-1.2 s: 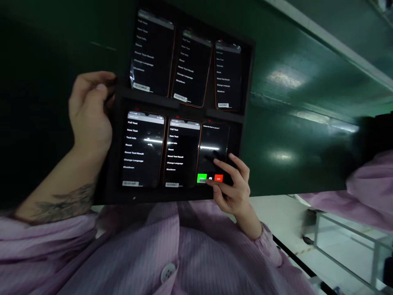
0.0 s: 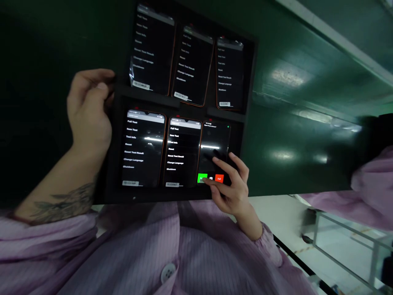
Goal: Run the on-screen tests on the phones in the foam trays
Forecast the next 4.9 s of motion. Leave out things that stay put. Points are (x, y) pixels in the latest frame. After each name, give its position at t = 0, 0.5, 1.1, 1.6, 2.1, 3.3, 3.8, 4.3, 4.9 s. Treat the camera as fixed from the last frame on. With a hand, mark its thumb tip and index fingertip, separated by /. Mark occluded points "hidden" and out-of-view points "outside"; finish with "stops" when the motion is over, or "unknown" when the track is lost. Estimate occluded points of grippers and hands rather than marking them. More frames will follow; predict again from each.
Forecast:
right hand: (210, 182)/(202, 180) (211, 182)/(203, 182) (214, 181)/(203, 182) (214, 181)/(205, 185) (222, 177)/(210, 176) (229, 178)/(215, 172) (220, 169)/(214, 156) (230, 174)/(217, 165) (211, 178)/(202, 171)

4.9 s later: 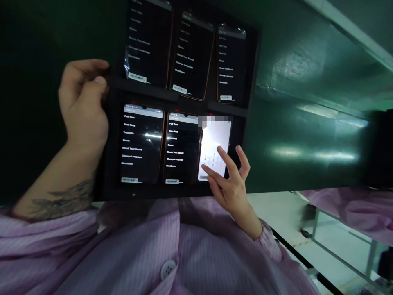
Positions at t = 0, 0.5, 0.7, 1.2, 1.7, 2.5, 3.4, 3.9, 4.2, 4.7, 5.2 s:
left hand: (100, 85)/(108, 64) (101, 85)/(108, 63) (101, 86)/(109, 63) (98, 87)/(109, 65) (100, 86)/(110, 65) (103, 88)/(108, 60) (105, 91)/(109, 63) (102, 91)/(109, 64) (102, 91)/(108, 65) (106, 91)/(109, 67) (107, 83)/(108, 67)
right hand: (212, 175)/(203, 168) (233, 177)/(221, 177) (233, 178)/(221, 176) (230, 175)/(217, 171) (233, 163)/(223, 152) (221, 177)/(211, 172) (226, 177)/(215, 172) (228, 176)/(216, 173) (218, 176)/(207, 171) (234, 154)/(222, 143) (226, 148)/(219, 135)

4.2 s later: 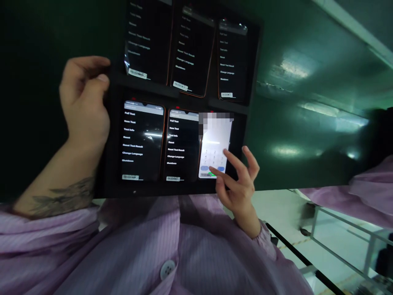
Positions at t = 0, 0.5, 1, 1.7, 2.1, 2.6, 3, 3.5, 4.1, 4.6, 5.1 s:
black foam tray of phones: (183, 100) (183, 99) (183, 100) (179, 97) (180, 104) (176, 121) stops
left hand: (102, 86)/(108, 60) (106, 86)/(109, 62) (107, 78)/(107, 62) (118, 96)/(107, 58) (142, 126)/(120, 70) (115, 73)/(84, 26) (126, 28)/outside (127, 21)/outside (117, 14)/outside (121, 63)/(101, 0) (125, 81)/outside
right hand: (219, 173)/(208, 168) (235, 150)/(223, 140) (228, 145)/(220, 132) (194, 145)/(188, 132) (208, 146)/(199, 130) (205, 71)/(197, 70) (205, 45)/(195, 53) (197, 52)/(192, 52) (242, 45)/(225, 64) (200, 63)/(189, 71) (200, 76)/(186, 85)

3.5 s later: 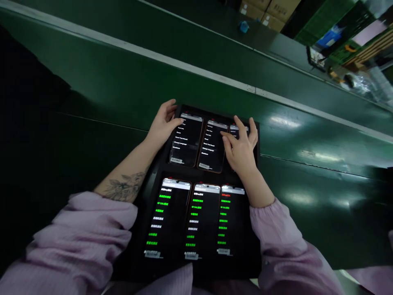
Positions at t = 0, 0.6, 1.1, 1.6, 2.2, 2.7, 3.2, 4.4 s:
left hand: (183, 120)/(174, 101) (180, 118)/(174, 103) (176, 140)/(173, 112) (179, 152)/(172, 111) (179, 148)/(172, 111) (173, 150)/(165, 118) (167, 209)/(155, 169) (177, 209)/(168, 171)
right hand: (224, 135)/(218, 133) (252, 133)/(239, 137) (229, 144)/(219, 145) (228, 150)/(218, 154) (246, 155)/(233, 158) (257, 169)/(243, 166) (218, 231)/(209, 225) (271, 230)/(261, 218)

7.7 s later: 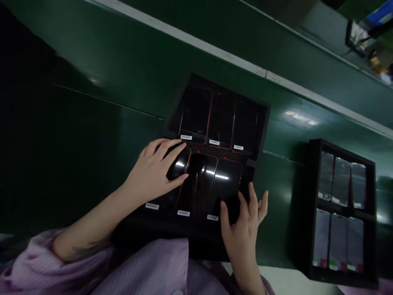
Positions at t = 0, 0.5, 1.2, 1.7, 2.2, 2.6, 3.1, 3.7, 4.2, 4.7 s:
orange-edged smartphone: (225, 190) (221, 192) (227, 191) (230, 193) (225, 186) (219, 186) (219, 186) (219, 186) (220, 183) (229, 190)
left hand: (184, 169)/(185, 145) (185, 166)/(186, 149) (215, 160)/(213, 153) (229, 165)/(229, 165) (158, 135)/(163, 124) (152, 175)/(150, 146) (158, 184)/(147, 144) (171, 155)/(171, 133) (185, 152)/(187, 146) (186, 161)/(190, 153)
right hand: (223, 203)/(232, 190) (227, 193)/(235, 182) (237, 198)/(237, 188) (238, 199)/(238, 190) (235, 194)/(233, 190) (238, 202)/(234, 195) (226, 204)/(218, 199) (216, 187)/(212, 178) (219, 157)/(217, 153) (234, 162)/(232, 161)

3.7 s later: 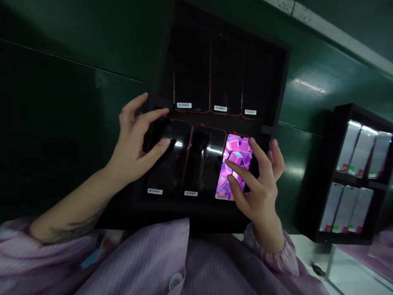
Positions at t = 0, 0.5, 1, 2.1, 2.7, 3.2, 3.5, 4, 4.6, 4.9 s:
black foam tray of phones: (212, 121) (212, 121) (212, 121) (212, 121) (212, 121) (212, 121) (212, 121) (214, 130) (214, 122) (215, 121)
orange-edged smartphone: (233, 168) (232, 168) (244, 175) (244, 176) (247, 173) (246, 174) stops
orange-edged smartphone: (203, 163) (203, 163) (203, 163) (204, 171) (209, 168) (211, 169) (207, 168) stops
left hand: (170, 137)/(166, 108) (188, 132)/(189, 124) (189, 144)/(193, 133) (192, 161)/(198, 133) (187, 158)/(199, 135) (195, 157)/(199, 134) (185, 161)/(196, 132) (155, 179)/(139, 127) (170, 183)/(147, 135) (167, 153)/(140, 107)
right hand: (228, 172)/(223, 162) (231, 137)/(227, 131) (250, 142)/(245, 140) (212, 186)/(218, 171) (211, 187)/(219, 168) (208, 184)/(220, 165) (249, 186)/(262, 168) (255, 190)/(261, 173) (261, 181)/(266, 167) (229, 203)/(219, 192)

